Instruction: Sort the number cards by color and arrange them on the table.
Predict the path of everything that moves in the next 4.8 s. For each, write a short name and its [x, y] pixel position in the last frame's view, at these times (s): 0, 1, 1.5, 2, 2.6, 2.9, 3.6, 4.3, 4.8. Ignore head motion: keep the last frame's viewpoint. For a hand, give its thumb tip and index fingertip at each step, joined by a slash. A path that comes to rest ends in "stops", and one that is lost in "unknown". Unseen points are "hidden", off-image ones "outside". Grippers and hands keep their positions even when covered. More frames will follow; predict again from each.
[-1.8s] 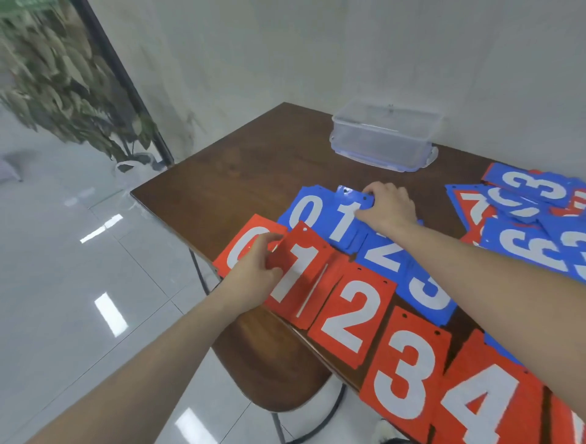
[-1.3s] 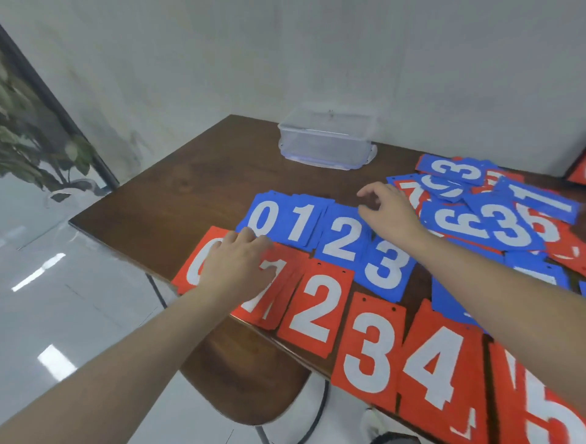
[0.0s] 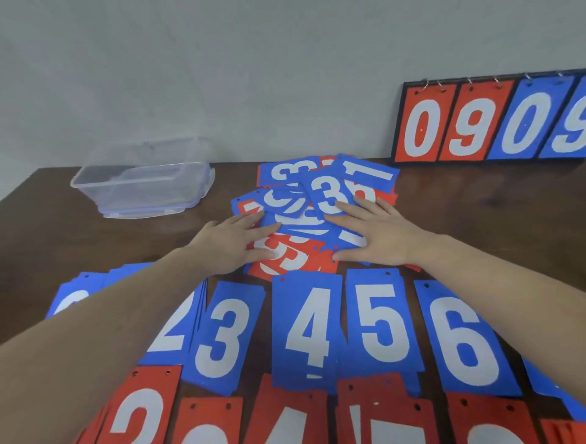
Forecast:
blue number 1 card: [365, 172] [365, 172] [365, 172] [365, 172] [365, 172] [360, 179] [361, 180] [330, 256] [206, 377]
blue number 6 card: [300, 220] [300, 220] [300, 220] [288, 219] [270, 223] [262, 224] [245, 224] [198, 298] outside
left hand: [273, 254]/[277, 221] [283, 237]/[286, 210] [273, 238]/[272, 221] [279, 236]/[272, 204] [264, 235]/[258, 210] [243, 233]/[244, 208] [216, 219]/[218, 210] [153, 283]/[144, 277] outside
right hand: [336, 255]/[326, 215] [355, 231]/[358, 185] [364, 212]/[358, 198] [350, 212]/[352, 209] [343, 209]/[340, 202] [357, 191]/[365, 166] [366, 195]/[378, 172] [331, 255]/[338, 239] [210, 356]/[223, 363]

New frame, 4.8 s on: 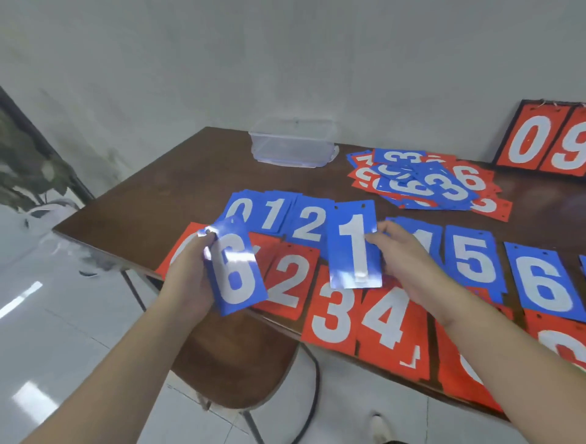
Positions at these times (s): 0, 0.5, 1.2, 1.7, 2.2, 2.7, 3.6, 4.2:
blue number 1 card: [354, 244] [275, 245] [278, 211] stops
blue number 6 card: [234, 266] [158, 287] [203, 235] [232, 230] [344, 253] [483, 262] [536, 285] [536, 285]
left hand: [216, 231]/[232, 234] [138, 257]/[161, 252] [189, 212]/[197, 211] [215, 204]/[220, 200] [329, 220]/[329, 213] [466, 221]/[462, 215] [511, 248]/[511, 231] [414, 242]/[416, 230]
right hand: [361, 231]/[365, 240] [287, 238]/[300, 202] [285, 198]/[283, 182] [312, 192]/[312, 181] [460, 235]/[459, 224] outside outside [502, 242]/[502, 234]

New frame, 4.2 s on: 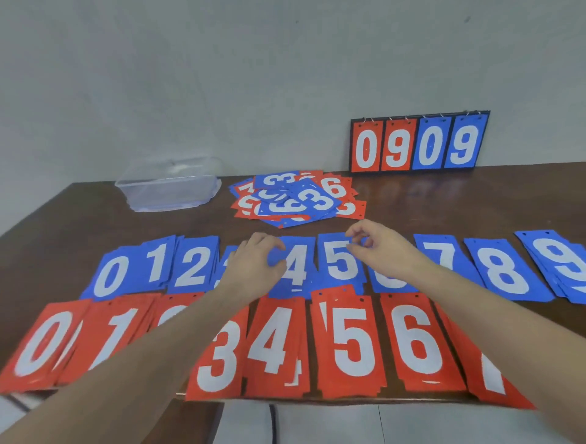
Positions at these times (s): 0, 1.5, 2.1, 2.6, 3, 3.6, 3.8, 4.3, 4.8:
blue number 6 card: hidden [274, 197] [274, 201] [269, 199] [248, 194] [239, 220] [224, 221] [179, 238] [143, 250]
blue number 3 card: [315, 200] [315, 201] [324, 202] [327, 202] [323, 196] [309, 221] [306, 231] [282, 246] [237, 265]
left hand: [283, 261]/[284, 248] [279, 211]/[272, 196] [275, 206]/[269, 193] [259, 207]/[255, 212] [236, 202]/[231, 198] [208, 224]/[196, 212] [202, 235]/[187, 216] [158, 256]/[154, 255] [136, 278]/[113, 265]
right hand: [348, 242]/[347, 236] [309, 197]/[305, 185] [317, 204]/[317, 187] [320, 207]/[315, 185] [323, 193]/[320, 167] [305, 207]/[309, 193] [305, 214]/[308, 204] [281, 231]/[285, 225] [243, 253]/[246, 227]

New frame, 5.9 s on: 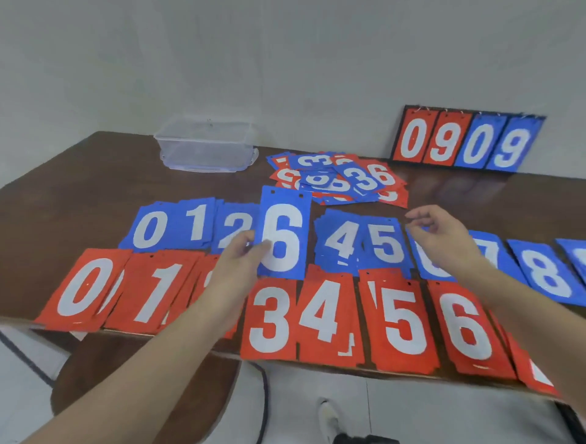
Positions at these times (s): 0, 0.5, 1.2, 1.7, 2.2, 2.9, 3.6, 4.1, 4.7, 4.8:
blue number 6 card: [283, 234] [390, 249] [444, 250] stops
blue number 3 card: [313, 161] [313, 161] [313, 161] [313, 161] [313, 161] [315, 165] [319, 171] [321, 169] [340, 160] [347, 162]
red number 9 card: [381, 174] [381, 174] [381, 174] [381, 174] [381, 174] [381, 174] [389, 183] [389, 183] [401, 189] [402, 187]
left hand: [269, 238]/[271, 234] [382, 261]/[376, 208] [434, 240]/[425, 230] [392, 223]/[390, 224] [325, 192]/[322, 188] [316, 170]/[306, 163] [322, 175]/[309, 167] [323, 173]/[311, 161] [336, 172]/[331, 153] [344, 175]/[336, 155]
right hand: [410, 224]/[407, 216] [498, 242]/[495, 236] [490, 228]/[487, 225] [455, 222]/[453, 219] [398, 197]/[398, 193] [366, 172]/[365, 164] [391, 191]/[398, 177] [385, 193]/[388, 176] [394, 200]/[398, 179] [398, 199]/[406, 174]

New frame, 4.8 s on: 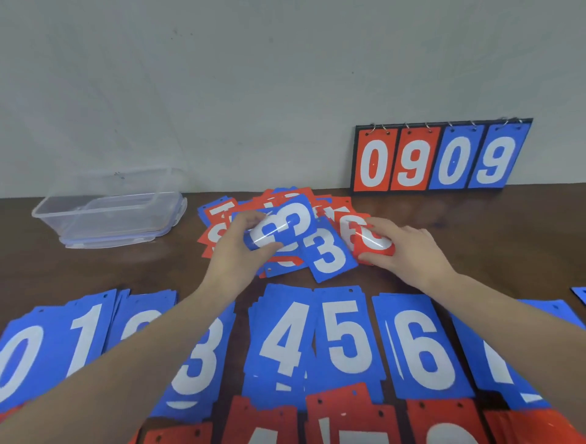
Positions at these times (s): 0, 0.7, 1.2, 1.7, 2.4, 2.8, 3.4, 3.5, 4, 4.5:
blue number 3 card: [280, 224] [304, 271] [227, 325] [160, 346] [189, 339] stops
red number 9 card: [364, 235] [408, 259] [351, 290] [290, 339] [374, 355] outside outside outside outside hidden
left hand: [279, 241]/[264, 217] [279, 281]/[264, 261] [182, 296]/[186, 291] [154, 314]/[154, 314] [238, 306]/[240, 288] [387, 313]/[382, 300] [570, 344]/[579, 337] [581, 345]/outside [468, 310]/[472, 304] [309, 283]/[309, 266]
right hand: [360, 257]/[367, 218] [401, 301]/[417, 253] [370, 306]/[368, 302] [323, 294]/[312, 296] [386, 299]/[378, 290] [579, 329]/[565, 314] outside outside outside [404, 272]/[402, 267]

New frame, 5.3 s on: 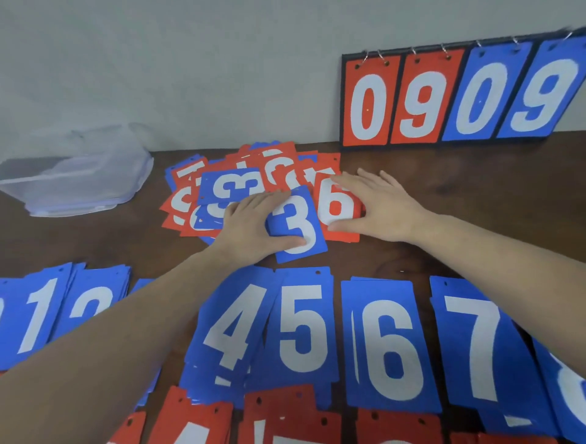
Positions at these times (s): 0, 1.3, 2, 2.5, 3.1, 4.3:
blue number 3 card: [295, 224] [241, 304] [219, 425] [121, 353] [134, 323] [134, 323]
red number 9 card: [337, 204] [337, 242] [265, 354] [233, 331] [359, 388] outside
left hand: [302, 236]/[286, 190] [249, 321]/[229, 247] [203, 363]/[217, 361] [99, 338]/[106, 319] [196, 329]/[206, 305] outside/[527, 434]
right hand: [329, 226]/[332, 176] [322, 237]/[312, 200] [235, 340]/[253, 313] [229, 302]/[236, 283] [371, 343]/[362, 311] outside

